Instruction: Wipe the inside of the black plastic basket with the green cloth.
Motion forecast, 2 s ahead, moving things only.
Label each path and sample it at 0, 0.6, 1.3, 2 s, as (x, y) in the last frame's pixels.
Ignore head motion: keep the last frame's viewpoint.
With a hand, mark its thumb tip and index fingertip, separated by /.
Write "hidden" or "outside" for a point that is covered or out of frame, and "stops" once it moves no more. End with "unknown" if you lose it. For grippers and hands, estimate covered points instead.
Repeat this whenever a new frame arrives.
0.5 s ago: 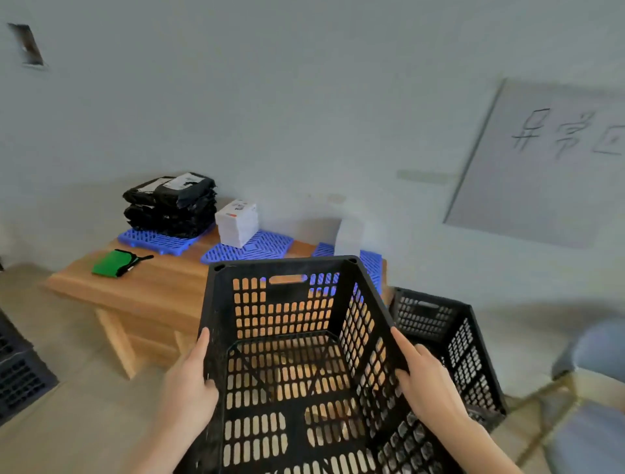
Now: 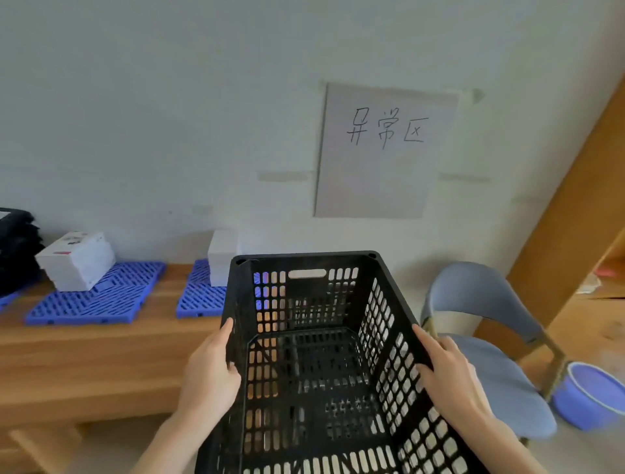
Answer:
black plastic basket: (314, 376) (340, 282) (340, 270) (340, 272)
left hand: (230, 364)/(225, 314) (292, 270)/(288, 245) (301, 272)/(297, 252) (300, 275)/(296, 256)
right hand: (421, 362)/(415, 319) (406, 274)/(403, 252) (385, 271)/(383, 256) (381, 278)/(381, 263)

